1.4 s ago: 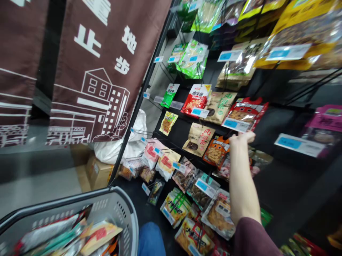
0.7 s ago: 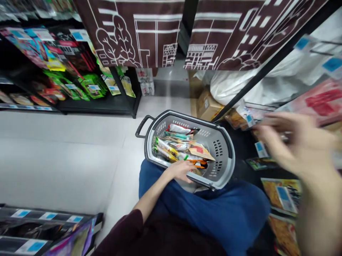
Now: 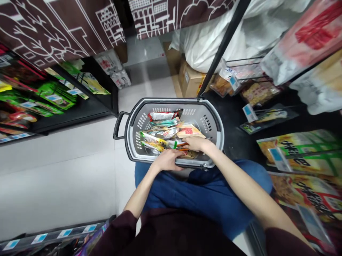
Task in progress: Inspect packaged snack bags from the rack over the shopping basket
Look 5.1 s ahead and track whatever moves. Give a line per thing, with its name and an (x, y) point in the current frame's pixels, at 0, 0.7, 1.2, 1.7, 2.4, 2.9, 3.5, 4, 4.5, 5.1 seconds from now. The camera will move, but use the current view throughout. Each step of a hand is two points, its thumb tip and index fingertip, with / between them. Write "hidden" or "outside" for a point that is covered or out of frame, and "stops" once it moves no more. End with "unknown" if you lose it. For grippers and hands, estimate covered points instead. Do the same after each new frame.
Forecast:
yellow and white pork jerky pouch: (190, 132) (187, 127) (192, 113) (185, 101) stops
left hand: (183, 170)/(184, 158) (185, 131)/(186, 121) (184, 125)/(182, 123) (174, 111)/(175, 114) (172, 111)/(172, 120) (173, 111)/(174, 113) (173, 112)/(173, 114) (172, 112)/(172, 115) stops
right hand: (185, 146)/(182, 143) (191, 128)/(189, 124) (211, 97)/(207, 98) (197, 99)/(197, 101) (202, 98)/(201, 101) (202, 100)/(200, 103) stops

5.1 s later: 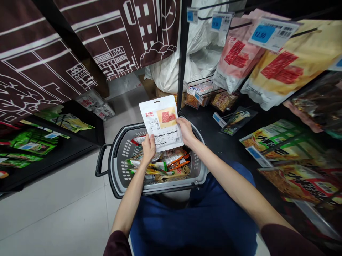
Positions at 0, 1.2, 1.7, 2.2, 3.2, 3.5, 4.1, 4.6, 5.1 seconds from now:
yellow and white pork jerky pouch: (162, 124) (167, 126) (173, 118) (162, 123) (160, 121) (161, 121) (161, 120) (168, 120) (171, 112)
left hand: (152, 135)/(153, 139) (155, 135)/(159, 136) (159, 139)/(155, 129) (158, 139)/(159, 130) (166, 140)/(163, 133) (166, 140)/(163, 134) (166, 140)/(163, 133) (157, 133)/(155, 130) (157, 133)/(158, 130)
right hand: (176, 120)/(176, 122) (181, 113)/(175, 121) unknown

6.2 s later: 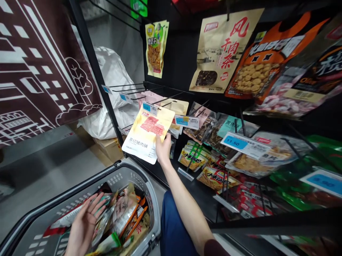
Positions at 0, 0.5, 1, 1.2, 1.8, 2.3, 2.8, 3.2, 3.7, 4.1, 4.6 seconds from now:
yellow and white pork jerky pouch: (149, 132) (154, 132) (166, 126) (166, 127) (136, 169) stops
green and yellow millet crisp bag: outside outside outside outside outside outside outside outside outside (100, 243) (113, 196)
left hand: (92, 200)/(97, 195) (101, 199)/(105, 195) (96, 201)/(102, 196) (84, 206)/(88, 201) (83, 207)/(87, 203) (76, 209)/(81, 205) (76, 209)/(81, 206) (80, 208)/(87, 205) (80, 208)/(86, 205) (94, 201)/(103, 199) (110, 208)/(109, 205)
right hand: (158, 135)/(161, 133) (166, 129)/(168, 128) (174, 128)/(178, 124) (170, 140)/(176, 134) (105, 208)/(100, 202) (132, 254)/(128, 235) (126, 250)/(130, 241) outside (110, 245)/(120, 238) (106, 204)/(115, 200) (121, 165)/(127, 166)

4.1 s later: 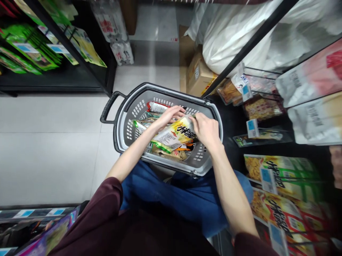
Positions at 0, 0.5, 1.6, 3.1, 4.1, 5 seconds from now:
green and yellow millet crisp bag: (175, 135) (202, 118) (201, 107) (209, 95) stops
left hand: (182, 107)/(185, 112) (187, 122)/(185, 119) (188, 120)/(186, 115) (191, 117)/(183, 104) (189, 115)/(182, 105) (189, 115)/(182, 104)
right hand: (190, 118)/(192, 121) (231, 99)/(226, 106) (238, 94)/(232, 96) (221, 98)/(217, 98) stops

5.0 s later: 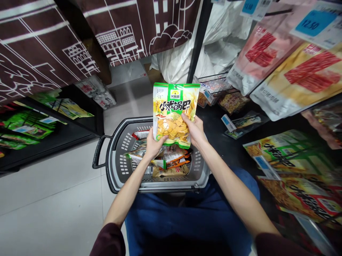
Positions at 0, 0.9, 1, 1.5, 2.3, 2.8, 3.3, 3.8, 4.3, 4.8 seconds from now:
right hand: (183, 115)/(183, 112) (189, 112)/(184, 112) (189, 111)/(184, 112) (191, 111)/(184, 113) (190, 110)/(184, 113) (190, 110)/(184, 112) (190, 111)/(184, 114) (190, 110)/(184, 113) (190, 111)/(183, 112) (187, 113)/(183, 113)

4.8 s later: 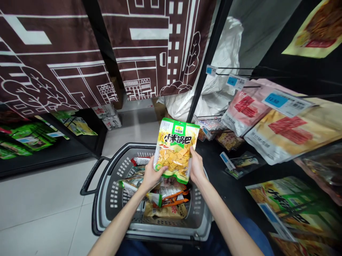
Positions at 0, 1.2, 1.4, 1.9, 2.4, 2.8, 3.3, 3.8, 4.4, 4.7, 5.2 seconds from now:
green and yellow millet crisp bag: (175, 149) (175, 148) (176, 148) (177, 147) (177, 146) (177, 147) (177, 147) (176, 150) (164, 143) (175, 143) (175, 145)
left hand: (167, 166)/(161, 157) (168, 168)/(159, 156) (168, 168)/(158, 155) (169, 170)/(159, 155) (169, 170)/(158, 155) (170, 170)/(159, 156) (170, 170)/(159, 156) (169, 169)/(160, 149) (149, 155)/(151, 152) (166, 166)/(165, 157) (170, 174)/(169, 166)
right hand: (189, 146)/(185, 146) (189, 148)/(184, 147) (190, 147)/(184, 147) (191, 146)/(185, 147) (190, 146)/(185, 147) (190, 147)/(185, 147) (191, 146)/(186, 147) (189, 147)/(183, 149) (175, 151)/(170, 160) (188, 147)/(183, 145) (194, 145)/(184, 145)

